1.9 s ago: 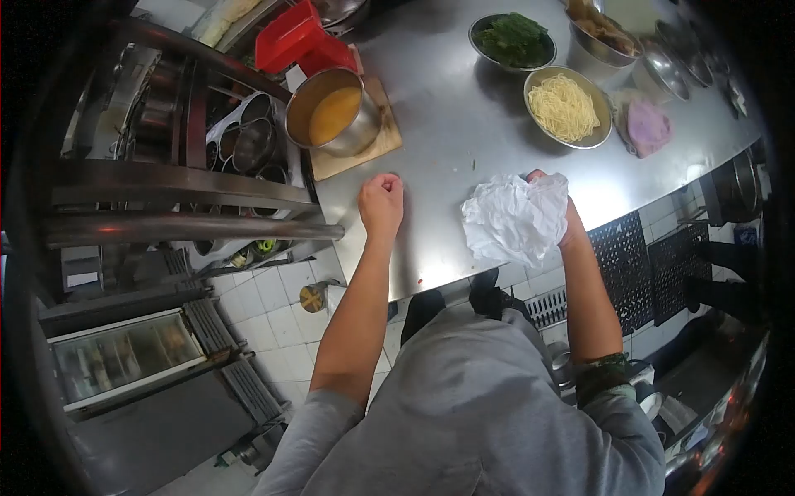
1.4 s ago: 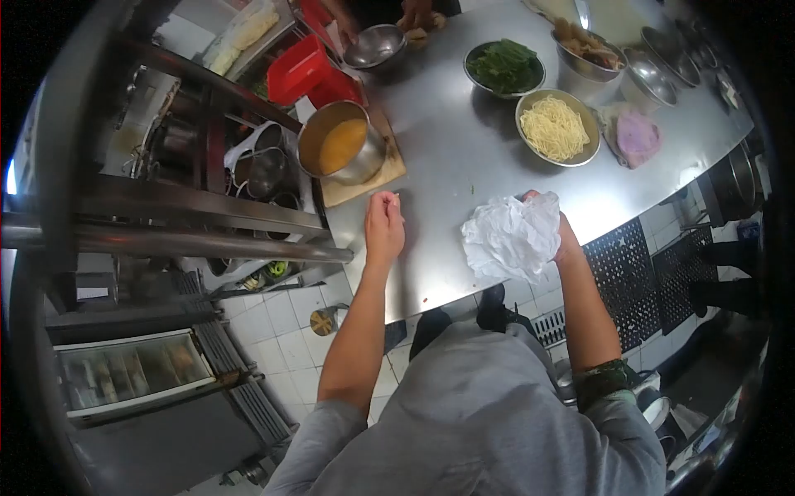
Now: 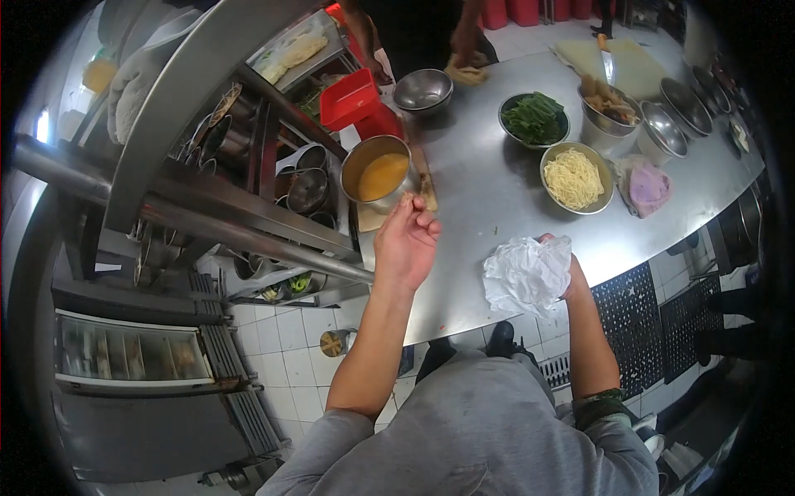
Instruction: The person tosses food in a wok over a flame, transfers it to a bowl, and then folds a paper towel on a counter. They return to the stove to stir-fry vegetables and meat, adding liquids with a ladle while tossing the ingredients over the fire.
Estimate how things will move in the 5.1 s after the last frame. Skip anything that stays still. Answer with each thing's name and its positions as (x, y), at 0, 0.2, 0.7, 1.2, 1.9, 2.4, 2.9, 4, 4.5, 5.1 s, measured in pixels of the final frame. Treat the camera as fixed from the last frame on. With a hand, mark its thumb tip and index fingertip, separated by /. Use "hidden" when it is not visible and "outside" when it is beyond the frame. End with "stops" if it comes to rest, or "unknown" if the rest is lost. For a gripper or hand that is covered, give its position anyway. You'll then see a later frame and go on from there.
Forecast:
white paper towel: (527, 275) (526, 275) (526, 275) (525, 248) (496, 254) (498, 255) (498, 271) (487, 267) stops
left hand: (404, 198)/(410, 198) (405, 200)/(409, 197) (406, 208)/(413, 211) (451, 242)/(454, 245) (491, 265)/(489, 259) (473, 251)/(478, 256) (478, 247)/(486, 250) (465, 268)/(465, 267) (466, 269)/(465, 267) (494, 315)/(495, 280)
right hand: (541, 249)/(536, 248) (543, 248)/(537, 245) (546, 244)/(538, 244) (544, 229)/(525, 223) (522, 252)/(511, 249) (526, 250)/(526, 247) (490, 249)/(484, 241) (521, 246)/(506, 228) (525, 251)/(512, 230) (516, 249)/(507, 246)

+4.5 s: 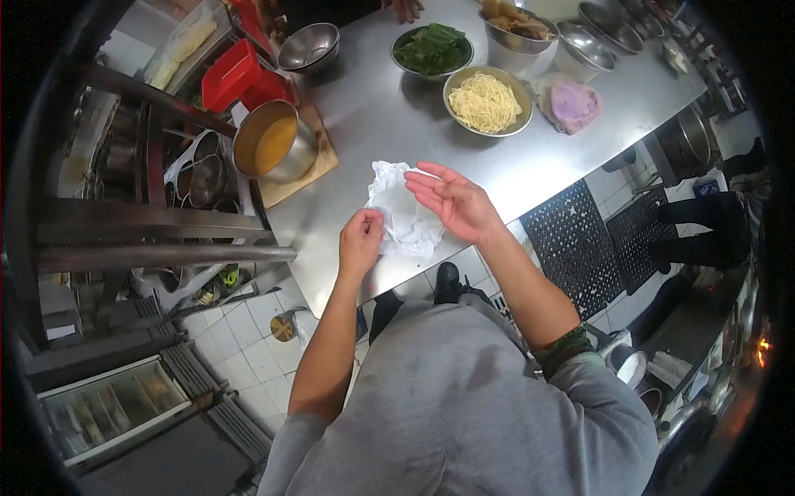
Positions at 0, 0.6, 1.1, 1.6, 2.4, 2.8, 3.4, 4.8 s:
white paper towel: (404, 212) (399, 207) (384, 210) (391, 210) (373, 221) (373, 221) (380, 222) (382, 226)
left hand: (380, 220)/(380, 218) (421, 263)/(413, 225) (380, 259)/(390, 231) (340, 247)/(346, 244) (321, 249)/(307, 242) (368, 224)/(362, 208) (375, 240)/(370, 219) (375, 239)/(376, 222)
right hand: (438, 187)/(419, 167) (431, 187)/(421, 186) (442, 192)/(451, 187) (452, 185)/(456, 192) (433, 165)/(431, 165) (392, 210)/(374, 193) (413, 208)/(398, 207) (406, 210)/(388, 204)

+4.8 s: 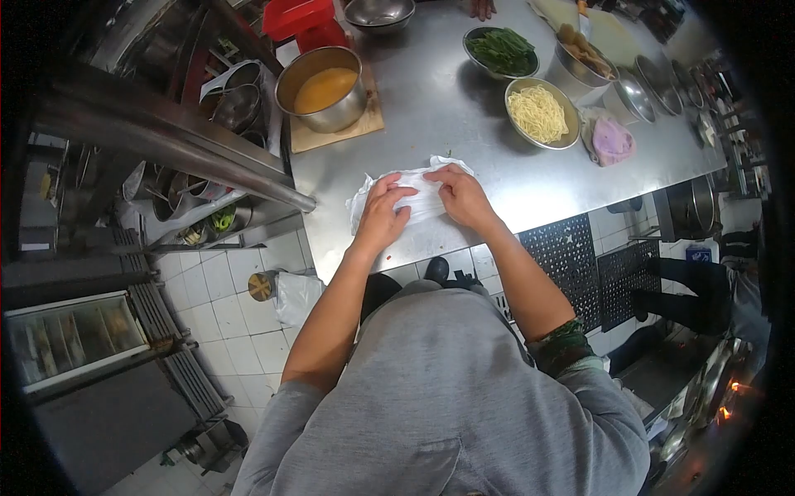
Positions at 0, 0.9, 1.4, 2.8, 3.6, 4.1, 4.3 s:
white paper towel: (417, 198) (416, 197) (411, 193) (421, 190) (402, 193) stops
left hand: (406, 210)/(413, 193) (406, 213)/(415, 191) (408, 215)/(419, 194) (418, 185)/(416, 182) (365, 122)/(378, 117) (358, 116)/(371, 112) (357, 115)/(371, 112)
right hand: (445, 189)/(429, 179) (429, 191)/(430, 179) (429, 187)/(430, 177) (437, 194)/(434, 184) stops

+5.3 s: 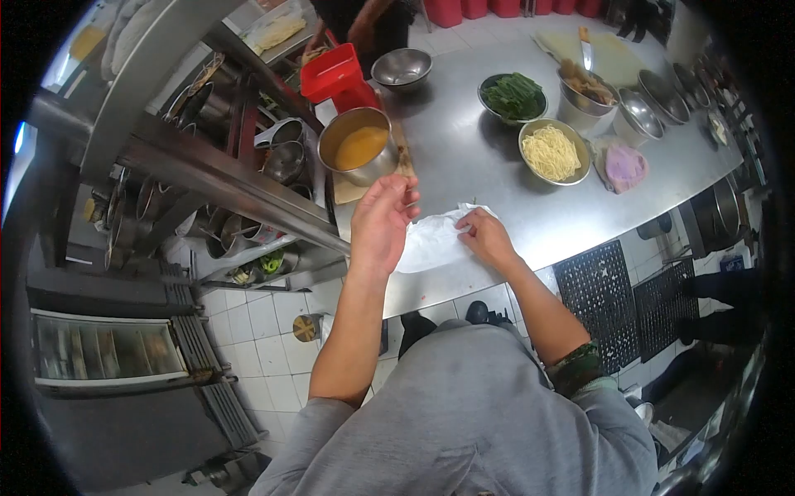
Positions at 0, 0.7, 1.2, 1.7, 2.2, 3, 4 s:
white paper towel: (432, 239) (447, 233) (412, 230) (402, 229) (392, 219) (390, 227) (389, 232)
left hand: (398, 186)/(405, 184) (439, 245)/(436, 239) (435, 257)/(428, 237) (423, 263)/(413, 237) (400, 240)/(388, 223) (399, 252)/(397, 249) (399, 255)/(397, 248)
right hand: (465, 237)/(462, 229) (488, 224)/(493, 211) (445, 229)/(451, 231) (437, 241)/(440, 239) (419, 247)/(413, 242) (413, 250)/(410, 246) (409, 250)/(408, 246)

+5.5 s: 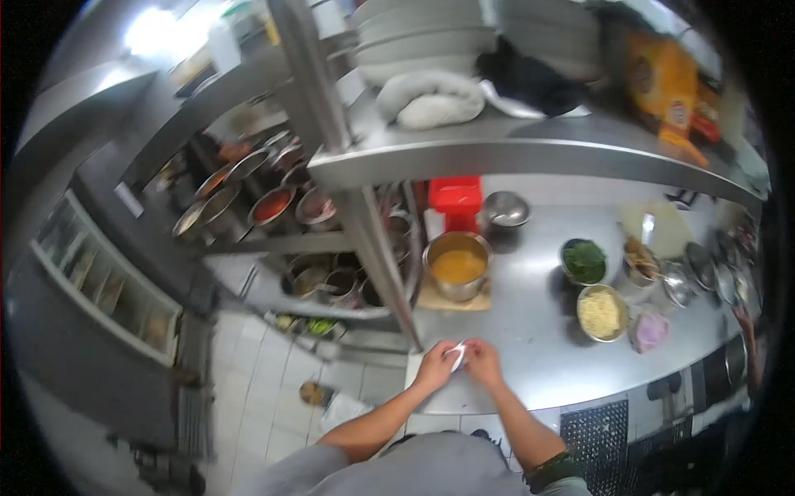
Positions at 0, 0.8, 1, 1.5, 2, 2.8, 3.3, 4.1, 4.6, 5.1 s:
white paper towel: (457, 356) (405, 397) (400, 399) hidden hidden (615, 106) (615, 106) hidden hidden hidden
left hand: (457, 353)/(455, 347) (395, 397)/(405, 388) (392, 400)/(399, 392) (380, 392)/(383, 362) (403, 393)/(405, 376) (367, 381)/(372, 371) (405, 436)/(412, 432) outside outside outside
right hand: (466, 350)/(462, 348) (417, 388)/(413, 386) (399, 391)/(396, 386) (451, 344)/(456, 326) (605, 99)/(612, 97) (614, 64)/(635, 60) outside unknown

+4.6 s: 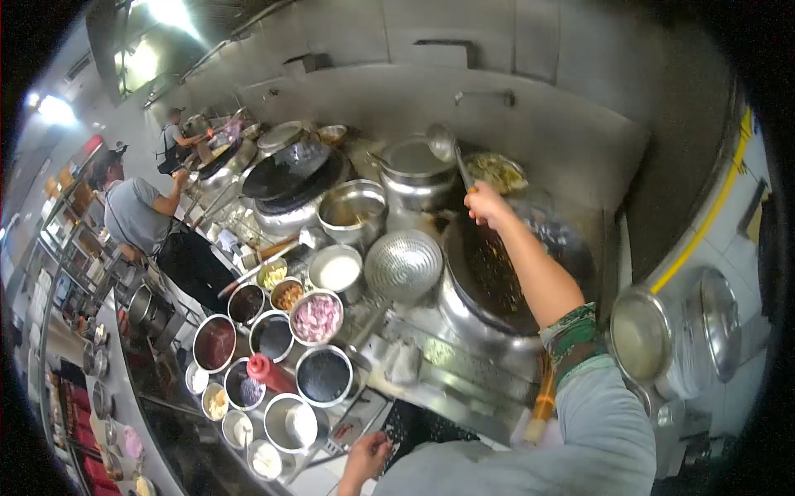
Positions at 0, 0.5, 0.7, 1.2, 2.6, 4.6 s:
metal ladle with wooden handle: (461, 169) (433, 156) (480, 180) (605, 258) hidden hidden
left hand: (390, 446)/(385, 440) (449, 426)/(447, 425) (464, 426)/(464, 425) (409, 437)/(412, 437) outside outside
right hand: (465, 204)/(467, 198) (467, 153)/(464, 157) (526, 185)/(511, 190) (633, 314)/(630, 291) (409, 154)/(411, 154) (502, 345)/(501, 348)

